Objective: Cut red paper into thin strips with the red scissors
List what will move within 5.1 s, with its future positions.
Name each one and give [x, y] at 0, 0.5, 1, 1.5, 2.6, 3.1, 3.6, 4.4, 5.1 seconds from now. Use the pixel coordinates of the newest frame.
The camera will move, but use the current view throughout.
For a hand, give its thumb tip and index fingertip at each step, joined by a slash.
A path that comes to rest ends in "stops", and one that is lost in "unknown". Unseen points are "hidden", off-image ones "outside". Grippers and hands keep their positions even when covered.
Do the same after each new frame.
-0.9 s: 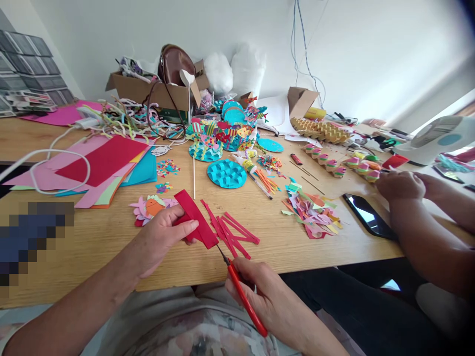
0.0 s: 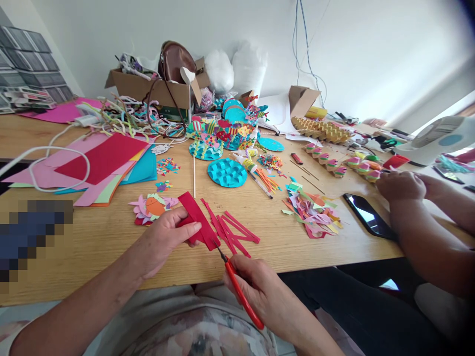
red-handled scissors: [236, 280] [235, 279] [236, 280] [235, 278] [234, 278] [230, 275] [230, 276] [229, 276] [227, 273]
small red paper piece: [198, 222] [198, 221] [198, 224] [199, 224] [203, 229] [202, 229] [206, 236] [209, 244] [209, 247]
left hand: [206, 224]/[209, 224] [205, 226]/[207, 224] [204, 227]/[208, 226] [205, 227]/[208, 228] [210, 233]/[214, 229] [209, 230]/[213, 225] [211, 239]/[219, 230] [216, 245]/[223, 239] [219, 249]/[225, 244]
right hand: [225, 271]/[239, 291] [224, 274]/[240, 292] [225, 273]/[236, 295] [221, 273]/[231, 296] [221, 267]/[230, 295] [220, 266]/[233, 291] [217, 267]/[229, 291] [218, 262]/[223, 287] [217, 262]/[223, 286]

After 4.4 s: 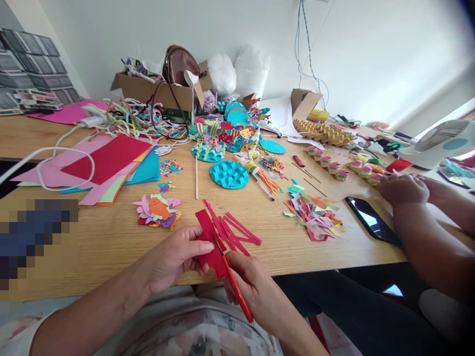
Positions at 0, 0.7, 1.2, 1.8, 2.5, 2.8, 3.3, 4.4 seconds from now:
red-handled scissors: [231, 276] [229, 273] [230, 271] [238, 276] [243, 248] [242, 249] [239, 249] [242, 254]
left hand: [219, 245]/[225, 240] [222, 250]/[227, 245] [223, 253]/[228, 249] [216, 244]/[222, 238] [222, 246]/[228, 244] [220, 238]/[223, 240] [216, 231]/[213, 235] [211, 226]/[215, 225]
right hand: [220, 262]/[225, 287] [219, 262]/[225, 286] [219, 259]/[222, 282] [228, 268]/[239, 292] [222, 250]/[229, 250] [222, 253]/[231, 253] [221, 253]/[229, 253] [228, 252]/[234, 266]

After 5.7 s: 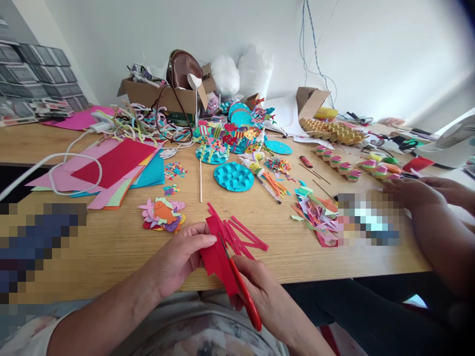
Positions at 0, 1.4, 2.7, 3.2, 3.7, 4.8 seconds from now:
red-handled scissors: [237, 277] [240, 270] [249, 245] [247, 242] [240, 242] [258, 204]
small red paper piece: [218, 255] [226, 263] [219, 243] [220, 248] [225, 254] [234, 236]
left hand: [220, 239]/[222, 241] [228, 245]/[231, 248] [222, 232]/[228, 228] [212, 219]/[220, 225] [219, 249]/[223, 248] [225, 241]/[218, 249]
right hand: [226, 264]/[230, 294] [229, 257]/[235, 283] [228, 255]/[237, 247] [232, 257]/[239, 251] [242, 252]/[240, 251] [238, 224]/[249, 211]

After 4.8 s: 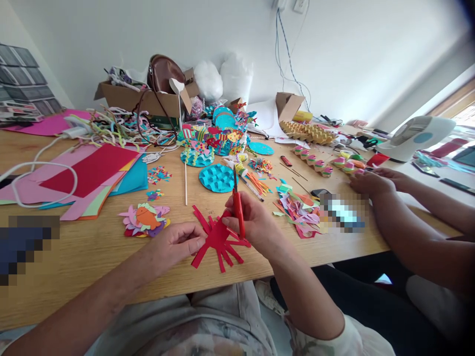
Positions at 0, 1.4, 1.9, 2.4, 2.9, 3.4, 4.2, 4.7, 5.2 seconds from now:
red-handled scissors: [237, 203] [226, 200] [228, 199] [224, 200] [224, 201] [223, 202] [234, 205] [219, 269] [217, 268]
small red paper piece: [216, 235] [212, 235] [214, 233] [211, 235] [211, 238] [210, 237] [198, 213] [188, 201] [186, 199]
left hand: [208, 240]/[202, 249] [204, 250]/[193, 260] [202, 255]/[195, 266] [207, 240]/[202, 249] [207, 240]/[196, 249] [205, 241]/[196, 251] [195, 228]/[195, 236] [192, 214]/[194, 219] [190, 212]/[193, 217]
right hand: [220, 222]/[229, 210] [214, 219]/[222, 206] [214, 218]/[225, 205] [212, 220]/[219, 209] [207, 222]/[220, 209] [212, 221]/[219, 209] [219, 211]/[226, 217] [212, 263]/[222, 279] [211, 259]/[218, 276]

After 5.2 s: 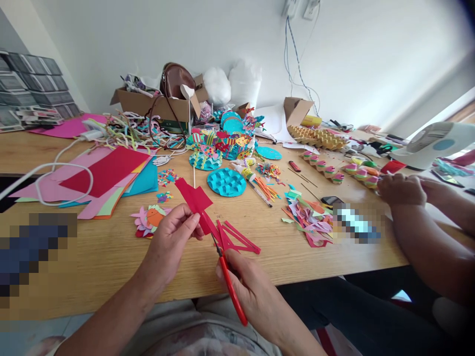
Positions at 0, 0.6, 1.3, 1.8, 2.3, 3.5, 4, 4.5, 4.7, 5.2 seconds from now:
small red paper piece: [197, 203] [200, 206] [204, 207] [204, 207] [206, 209] [211, 213] [210, 214] [210, 215] [214, 219] [214, 220]
left hand: [201, 216]/[203, 221] [205, 220]/[208, 225] [209, 221]/[209, 228] [209, 220]/[209, 228] [209, 221]/[210, 229] [215, 227]/[219, 230] [216, 228]/[217, 234] [215, 230]/[212, 241] [217, 234]/[216, 243] [218, 235]/[219, 242]

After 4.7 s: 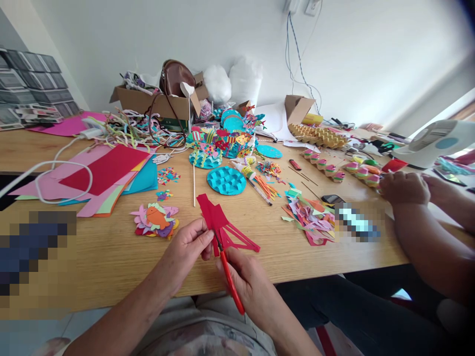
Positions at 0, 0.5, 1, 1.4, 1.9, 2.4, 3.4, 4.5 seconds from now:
small red paper piece: [213, 218] [213, 218] [213, 217] [210, 218] [211, 219] [215, 226] [216, 229] [215, 235]
left hand: [216, 232]/[216, 241] [217, 233]/[218, 240] [213, 232]/[214, 244] [205, 221]/[202, 233] [208, 223]/[208, 233] [212, 228]/[213, 236] [217, 234]/[214, 245] [212, 231]/[214, 239]
right hand: [218, 259]/[224, 278] [218, 257]/[221, 276] [218, 258]/[225, 278] [216, 259]/[227, 279] [215, 259]/[221, 279] [216, 255]/[218, 275] [216, 252]/[210, 271] [217, 253]/[219, 275]

